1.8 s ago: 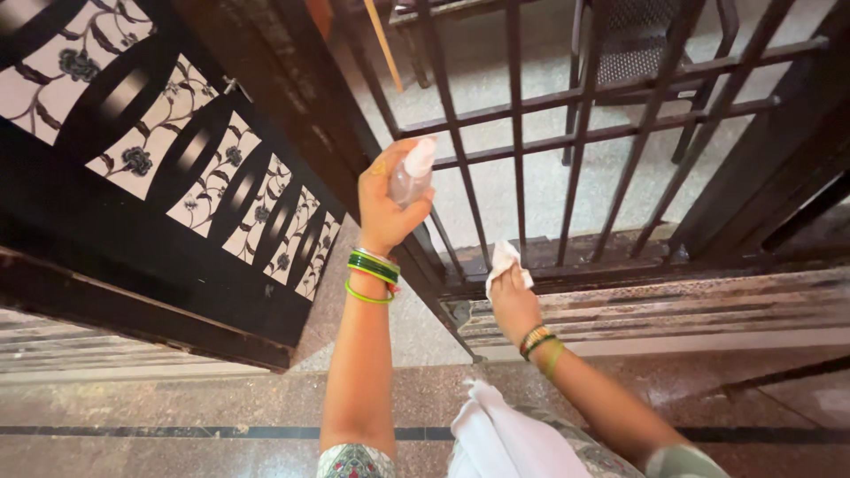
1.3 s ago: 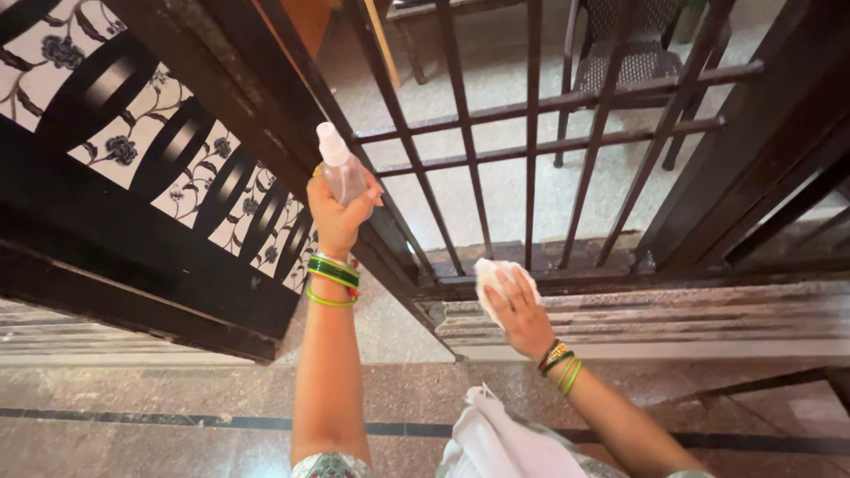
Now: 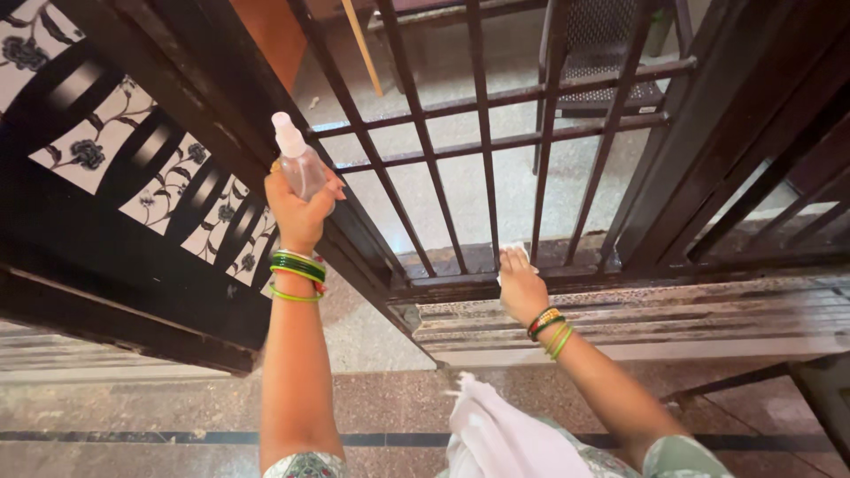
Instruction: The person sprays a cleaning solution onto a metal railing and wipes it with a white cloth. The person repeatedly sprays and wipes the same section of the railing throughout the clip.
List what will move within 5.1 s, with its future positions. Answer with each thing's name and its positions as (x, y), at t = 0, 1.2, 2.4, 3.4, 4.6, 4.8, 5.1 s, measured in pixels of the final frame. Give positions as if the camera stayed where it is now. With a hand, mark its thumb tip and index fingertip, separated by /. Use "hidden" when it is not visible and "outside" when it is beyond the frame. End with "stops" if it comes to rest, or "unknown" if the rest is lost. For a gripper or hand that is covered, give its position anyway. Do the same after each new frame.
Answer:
white wiping cloth: (515, 262) (552, 265) (592, 255) (636, 266) (599, 285) (535, 277) (460, 267)
right hand: (507, 277)/(503, 251) (548, 286)/(542, 265) (584, 271)/(574, 246) (623, 289)/(621, 262) (572, 295)/(591, 278) (520, 298)/(522, 269) (434, 308)/(444, 254)

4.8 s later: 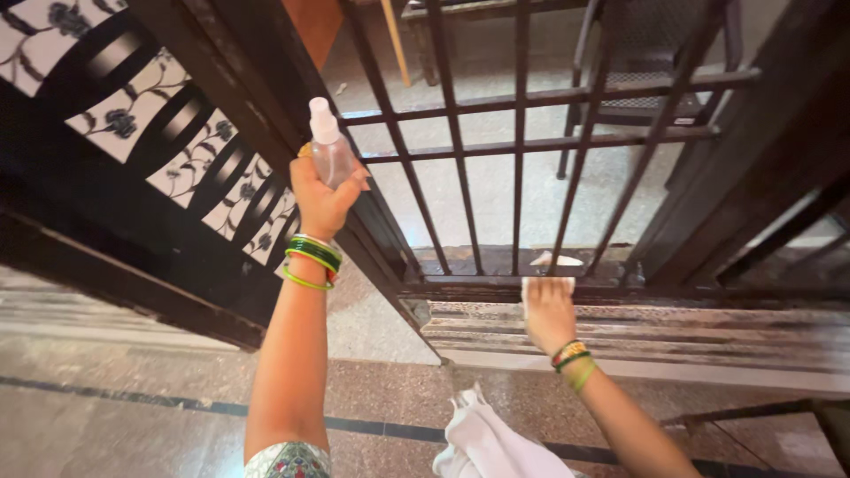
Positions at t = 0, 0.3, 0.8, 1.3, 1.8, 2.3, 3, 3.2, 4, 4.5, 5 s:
clear spray bottle: (329, 146) (330, 147) (342, 148) (346, 168) (340, 177) (342, 179) (343, 188) stops
white wiping cloth: (549, 280) (474, 264) (453, 268) (577, 264) (462, 292) (410, 277) (418, 282) (425, 276) (424, 272) (419, 273) (517, 294)
left hand: (361, 168)/(347, 155) (358, 171)/(345, 156) (365, 174)/(356, 153) (361, 197)/(349, 174) (353, 205)/(347, 186) (352, 209)/(348, 189) (350, 211)/(341, 189) (352, 213)/(344, 199) stops
right hand: (531, 300)/(536, 271) (443, 303)/(458, 249) (427, 302)/(442, 262) (538, 292)/(563, 264) (457, 308)/(451, 285) (414, 305)/(406, 284) (413, 299)/(414, 266) (420, 296)/(423, 265) (421, 290)/(423, 263) (417, 290)/(419, 260) (506, 314)/(508, 287)

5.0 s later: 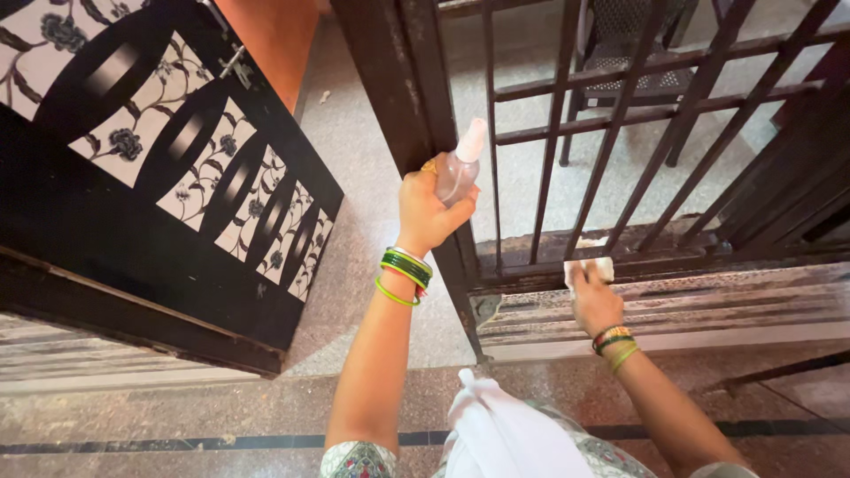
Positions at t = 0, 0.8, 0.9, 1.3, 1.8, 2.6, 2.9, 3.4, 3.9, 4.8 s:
clear spray bottle: (462, 165) (458, 168) (459, 168) (462, 167) (434, 165) (560, 193) (565, 178) (563, 182) (566, 183) (576, 185)
white wiping cloth: (588, 272) (678, 245) (671, 251) (517, 274) (673, 240) outside (789, 192) outside outside outside
left hand: (474, 189)/(459, 176) (468, 191)/(452, 178) (470, 193)/(456, 179) (474, 191)/(466, 176) (456, 184)/(448, 167) (593, 210)/(555, 166) (592, 196)/(564, 162) (587, 199)/(568, 174) (589, 199)/(574, 176) (598, 204)/(581, 175)
right hand: (581, 294)/(576, 266) (656, 277)/(671, 234) (634, 282)/(648, 266) (518, 309)/(506, 269) (659, 265)/(660, 247) outside (736, 217)/(785, 179) (813, 128)/outside outside (802, 146)/outside

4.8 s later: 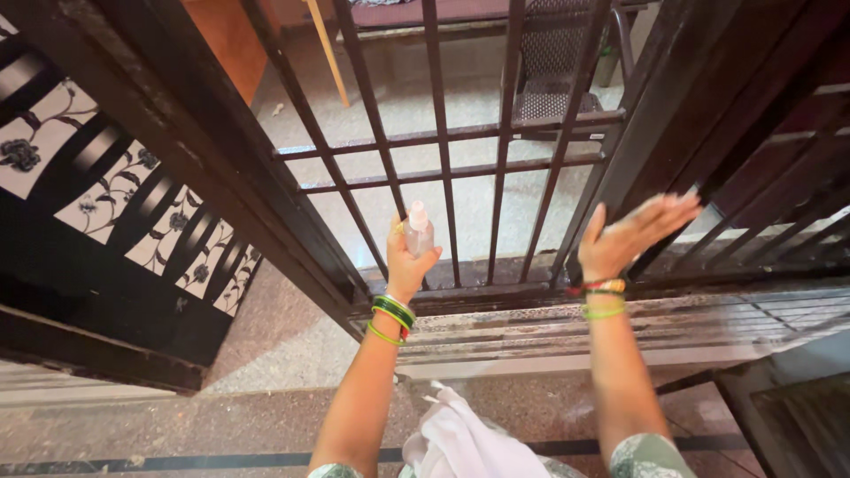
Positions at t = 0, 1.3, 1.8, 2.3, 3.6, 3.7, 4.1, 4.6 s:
clear spray bottle: (420, 230) (416, 227) (414, 227) (411, 229) (402, 228) (400, 232) (399, 228) (400, 224)
white wiping cloth: (651, 212) (640, 179) (605, 232) (705, 89) (641, 178) (622, 216) (578, 283) (564, 292)
left hand: (438, 248)/(424, 221) (436, 244)/(421, 223) (434, 243)/(423, 226) (432, 243)/(418, 224) (428, 245)/(408, 220) stops
right hand: (601, 208)/(669, 199) (599, 201)/(605, 191) (583, 256)/(579, 244) (636, 129)/(644, 120) (595, 200)/(611, 191) (587, 241)/(584, 228) (560, 305)/(550, 293) (553, 308)/(553, 281)

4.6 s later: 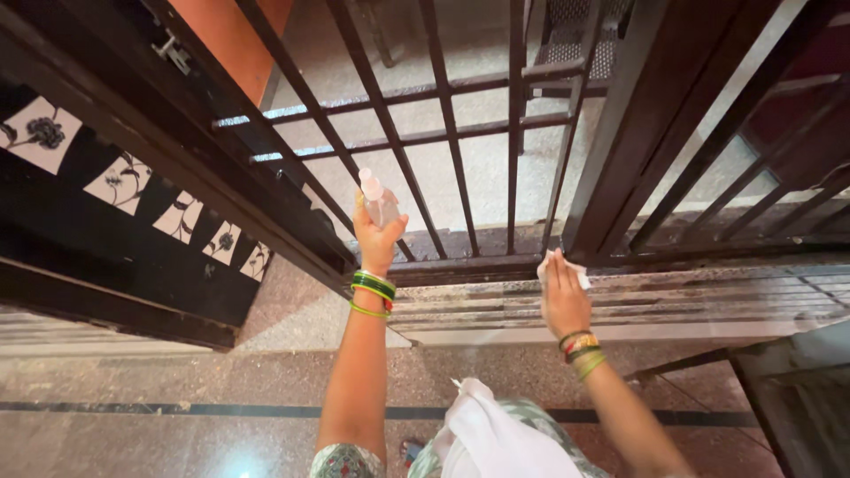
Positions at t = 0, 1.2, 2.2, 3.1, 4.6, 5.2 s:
clear spray bottle: (379, 199) (380, 201) (401, 202) (409, 202) (411, 197) (276, 229)
white wiping cloth: (562, 270) (566, 263) (539, 245) (507, 247) (476, 250) (442, 250)
left hand: (404, 216)/(384, 192) (406, 217)/(391, 198) (419, 224)/(408, 197) (422, 225)/(415, 196) (425, 220)/(414, 189) (305, 243)/(287, 212)
right hand: (550, 285)/(551, 258) (563, 282)/(554, 250) (530, 273)/(521, 239) (499, 261)/(487, 237) (470, 272)/(467, 239) (438, 270)/(431, 245)

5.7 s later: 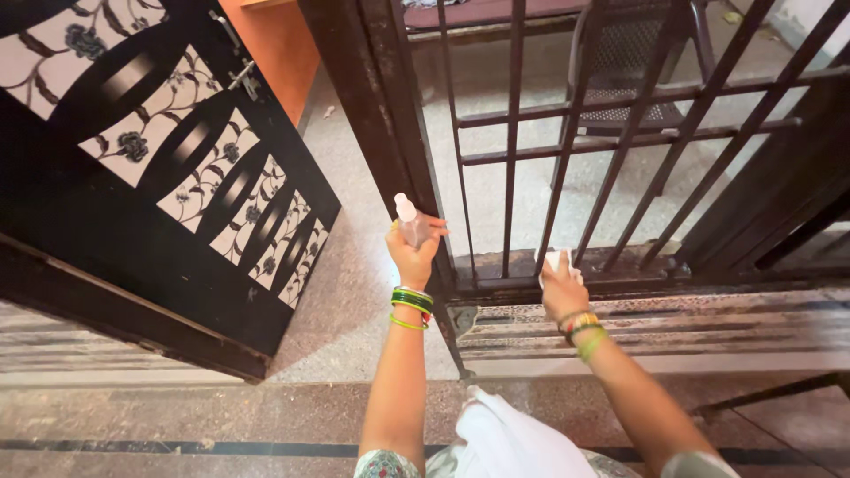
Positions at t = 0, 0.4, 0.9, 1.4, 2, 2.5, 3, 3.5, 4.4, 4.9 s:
white wiping cloth: (558, 267) (557, 289) (530, 277) (518, 194) (563, 259) (546, 250) (618, 170) (580, 261) (605, 255) (710, 209)
right hand: (549, 277)/(536, 251) (551, 311)/(549, 277) (521, 311)/(519, 278) (508, 184)/(513, 189) (548, 259)/(567, 239) (542, 237)/(542, 241) (608, 170)/(621, 158) (579, 250)/(578, 251) (602, 246)/(610, 236) (695, 213)/(701, 197)

